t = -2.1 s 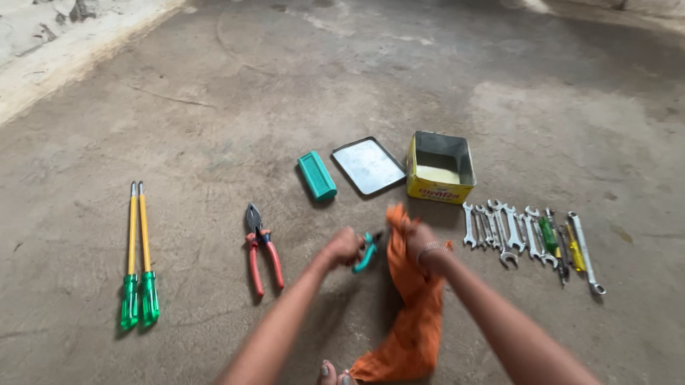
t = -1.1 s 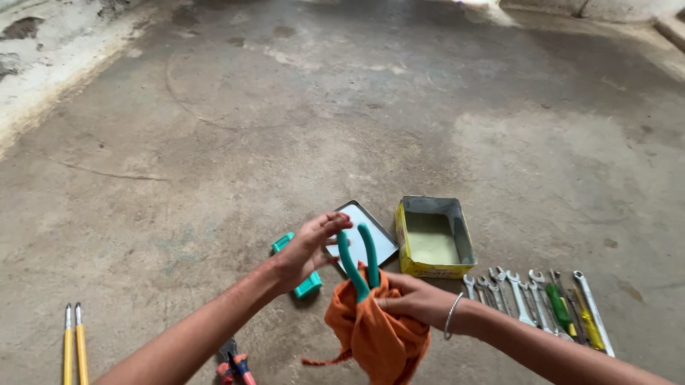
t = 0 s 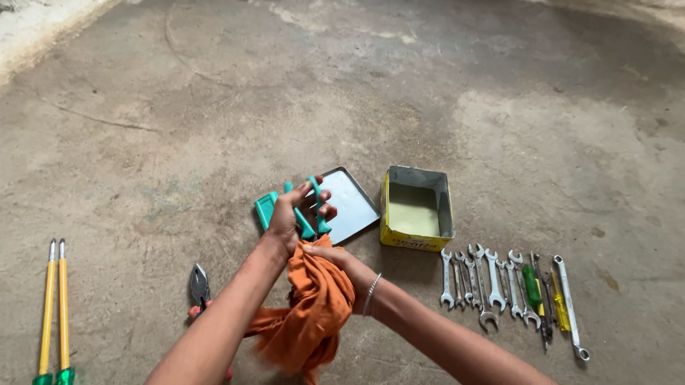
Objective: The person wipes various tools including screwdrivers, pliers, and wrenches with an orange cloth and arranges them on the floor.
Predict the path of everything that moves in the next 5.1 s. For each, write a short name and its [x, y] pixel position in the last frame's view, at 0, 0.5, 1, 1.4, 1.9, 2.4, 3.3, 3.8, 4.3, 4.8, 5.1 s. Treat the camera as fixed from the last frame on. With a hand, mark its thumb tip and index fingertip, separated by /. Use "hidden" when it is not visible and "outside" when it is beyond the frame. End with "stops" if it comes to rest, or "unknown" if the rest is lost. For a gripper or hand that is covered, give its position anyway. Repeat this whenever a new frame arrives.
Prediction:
teal-handled needle-nose pliers: [314, 227] [308, 215] [341, 207] [334, 209] [349, 273] [333, 283] [340, 273] [340, 282] [336, 274] [338, 278] [332, 275]
orange cloth: [312, 308] [350, 316] [328, 266] [338, 261] [354, 308] [348, 303] [341, 306] stops
left hand: [308, 184]/[318, 183] [288, 168]/[306, 172] [327, 169]/[351, 196] [339, 163]/[333, 191] [355, 217]/[353, 251] [334, 228]/[332, 250] [347, 224]/[346, 245] [351, 225]/[346, 247] [341, 226]/[337, 248] [343, 223]/[337, 245] [337, 227]/[335, 247]
right hand: [309, 247]/[297, 261] [348, 275]/[352, 283] [339, 242]/[338, 237] [327, 232]/[326, 225] [347, 329]/[344, 312] [331, 325]/[332, 303] [324, 299]/[326, 281] [326, 321]/[332, 301] [321, 303]/[322, 283] [330, 305]/[337, 296] [321, 302]/[323, 282]

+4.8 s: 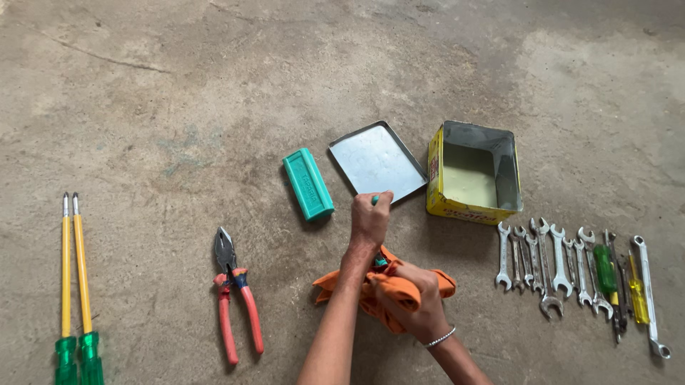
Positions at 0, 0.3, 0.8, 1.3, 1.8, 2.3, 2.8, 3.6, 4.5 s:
teal-handled needle-nose pliers: [380, 257] [374, 252] [372, 266] [391, 252] [389, 258] [389, 263] [401, 269] [407, 271] [403, 277]
orange cloth: [387, 291] [384, 289] [385, 307] [387, 290] [389, 294] [386, 296] [392, 294] [397, 302] [394, 303]
left hand: [388, 193]/[380, 219] [380, 198]/[377, 222] [378, 200]/[370, 227] [401, 197]/[393, 222] [404, 201]/[397, 226] [409, 207]/[400, 231] [424, 210]/[414, 234] [440, 216]/[424, 241] [432, 217]/[413, 241]
right hand: [374, 289]/[382, 278] [360, 283]/[364, 260] [375, 307]/[383, 289] [370, 283]/[372, 261] [369, 301]/[373, 288] [371, 304]/[373, 283] [381, 302]/[382, 285] [385, 313]/[395, 286] [383, 305]/[385, 291]

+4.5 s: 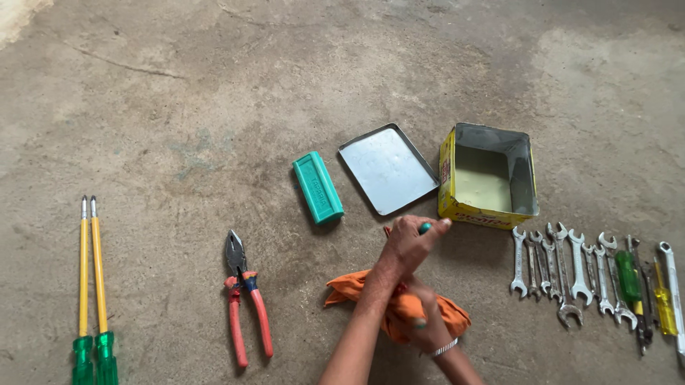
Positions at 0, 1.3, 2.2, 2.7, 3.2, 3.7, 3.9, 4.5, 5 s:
teal-handled needle-nose pliers: [411, 278] [391, 185] [338, 187] [348, 202] [349, 206] [352, 216] [364, 218] [373, 201] [368, 223]
orange cloth: [401, 305] [436, 244] [407, 175] [388, 192] [376, 210] [386, 213] [408, 202] [434, 224] [427, 192]
left hand: [441, 218]/[421, 242] [452, 115]/[421, 153] [321, 163]/[378, 192] [341, 180]/[352, 222] [348, 191]/[356, 225] [346, 201]/[359, 239] [359, 208]/[360, 240] [333, 171]/[405, 210] [334, 193]/[381, 230]
right hand: [390, 306]/[393, 292] [395, 232]/[416, 226] [399, 180]/[405, 141] [382, 228]/[361, 209] [364, 244]/[359, 221] [372, 243]/[366, 219] [406, 195]/[396, 181] [452, 209]/[454, 177] [424, 211]/[420, 187]

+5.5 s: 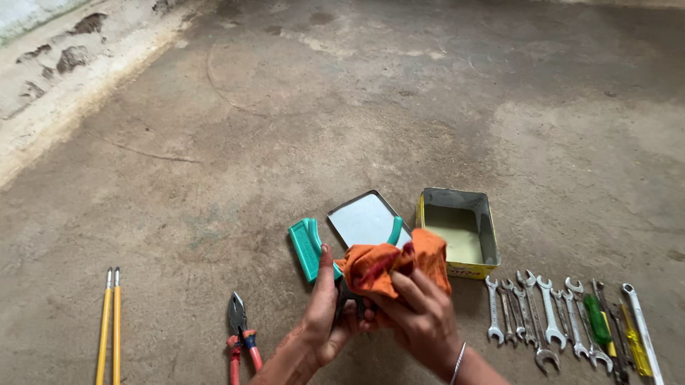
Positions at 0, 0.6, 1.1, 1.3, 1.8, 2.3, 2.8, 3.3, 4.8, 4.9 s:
teal-handled needle-nose pliers: [351, 280] [346, 267] [353, 279] [360, 273] [356, 277] [350, 306] [351, 291] [351, 315] [336, 291] [334, 292]
orange cloth: [394, 267] [378, 277] [395, 287] [416, 274] [394, 298] [402, 311] [387, 311] [402, 292] [383, 321] [376, 322]
left hand: [318, 249]/[368, 281] [320, 242]/[364, 266] [357, 282]/[360, 266] [368, 284]/[362, 265] [364, 304]/[343, 288] [366, 294]/[341, 286] [369, 275]/[338, 283] [358, 254]/[357, 274] [331, 262]/[340, 275] [329, 260]/[338, 273]
right hand: [376, 299]/[369, 283] [377, 274]/[368, 256] [400, 265]/[390, 245] [375, 299]/[366, 279] [374, 312]/[364, 298] [422, 276]/[413, 254] [365, 330]/[376, 318] [394, 318]/[389, 313] [372, 352]/[354, 331] [377, 353]/[354, 332]

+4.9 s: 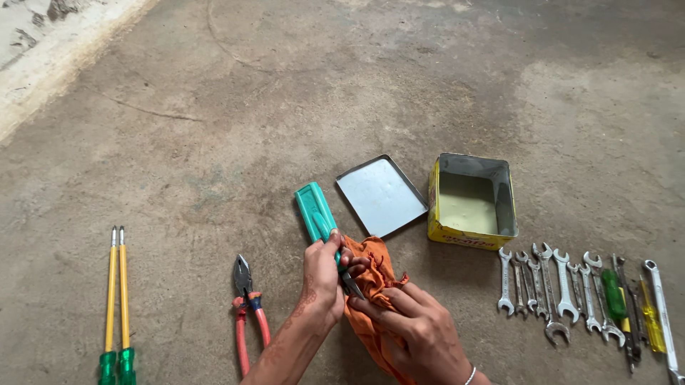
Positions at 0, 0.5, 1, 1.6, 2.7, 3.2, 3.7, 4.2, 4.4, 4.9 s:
teal-handled needle-nose pliers: [337, 262] [338, 264] [320, 254] [318, 248] [327, 268] [333, 297] [336, 293] [321, 280] [317, 280] [394, 262]
orange cloth: [380, 294] [370, 312] [371, 310] [367, 315] [389, 301] [368, 295] [383, 270] [380, 279] [376, 305] [376, 308]
left hand: [333, 229]/[342, 243] [326, 221]/[336, 234] [313, 226]/[320, 239] [311, 216]/[318, 230] [320, 240]/[322, 240] [334, 261]/[351, 267] [337, 266]/[343, 269] [317, 253]/[329, 251] [315, 251]/[329, 249] [330, 251]/[340, 269]
right hand: [380, 325]/[356, 303] [379, 302]/[352, 296] [378, 309]/[349, 300] [367, 291]/[334, 271] [427, 289]/[407, 270] [367, 279]/[339, 292] [377, 286]/[348, 278] [405, 286]/[391, 263] [387, 372]/[368, 318] [398, 283]/[402, 301]

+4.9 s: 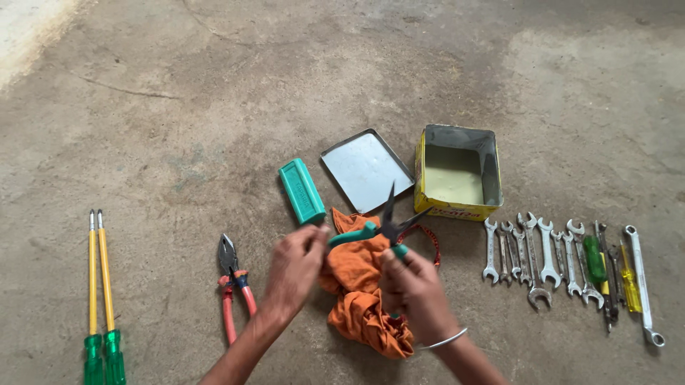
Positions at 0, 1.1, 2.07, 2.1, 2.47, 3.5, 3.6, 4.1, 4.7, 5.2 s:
teal-handled needle-nose pliers: [382, 237] [404, 234] [392, 212] [384, 209] [372, 222] [210, 273] [192, 283] [129, 297] [118, 291] [121, 286]
left hand: [318, 229]/[328, 247] [330, 232]/[343, 279] [346, 201]/[397, 216] [354, 205]/[411, 219] [360, 210]/[403, 214] [225, 273]/[212, 271] [211, 284]/[182, 280] [154, 307]/[110, 295] [141, 301]/[98, 298] [145, 296]/[106, 290]
right hand: [387, 258]/[391, 275] [445, 246]/[423, 280] [426, 211]/[402, 242] [410, 218]/[388, 247] [392, 221]/[381, 240] [387, 264]/[390, 264] [387, 264]/[391, 262] [378, 271]/[380, 269] [378, 273]/[381, 276] [382, 275]/[383, 274]

